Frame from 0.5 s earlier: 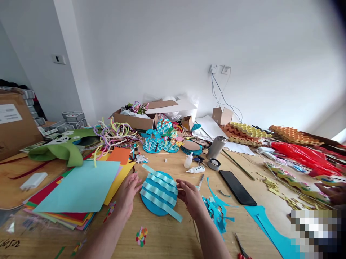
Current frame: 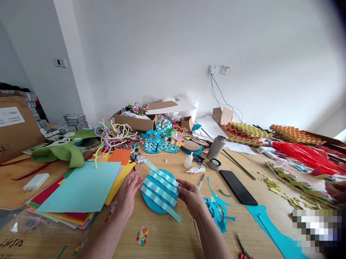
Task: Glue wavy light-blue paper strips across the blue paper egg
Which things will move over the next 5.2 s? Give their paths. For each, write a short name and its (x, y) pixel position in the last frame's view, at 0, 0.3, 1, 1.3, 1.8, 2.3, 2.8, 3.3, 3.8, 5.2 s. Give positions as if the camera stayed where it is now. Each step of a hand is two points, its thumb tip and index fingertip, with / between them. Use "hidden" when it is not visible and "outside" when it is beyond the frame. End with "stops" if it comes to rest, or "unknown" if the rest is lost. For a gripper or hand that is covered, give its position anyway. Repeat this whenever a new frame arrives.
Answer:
blue paper egg with wavy strips: (160, 191) (162, 192) (162, 199) (163, 200) (163, 199) (163, 198) (163, 195) (161, 193) stops
left hand: (139, 174)/(138, 173) (140, 174)/(140, 172) (150, 183)/(150, 189) (150, 185)/(150, 192) (151, 185)/(151, 191) (149, 182)/(155, 186) (144, 176)/(162, 184) (146, 179)/(166, 184) (149, 181)/(164, 184) (149, 182)/(161, 184)
right hand: (176, 186)/(176, 181) (178, 185)/(178, 179) (178, 186)/(176, 178) (178, 185)/(177, 178) (179, 184)/(177, 177) (180, 183)/(178, 176) (180, 182)/(179, 175) (184, 180)/(181, 172) (156, 199)/(159, 180) (148, 201)/(156, 182)

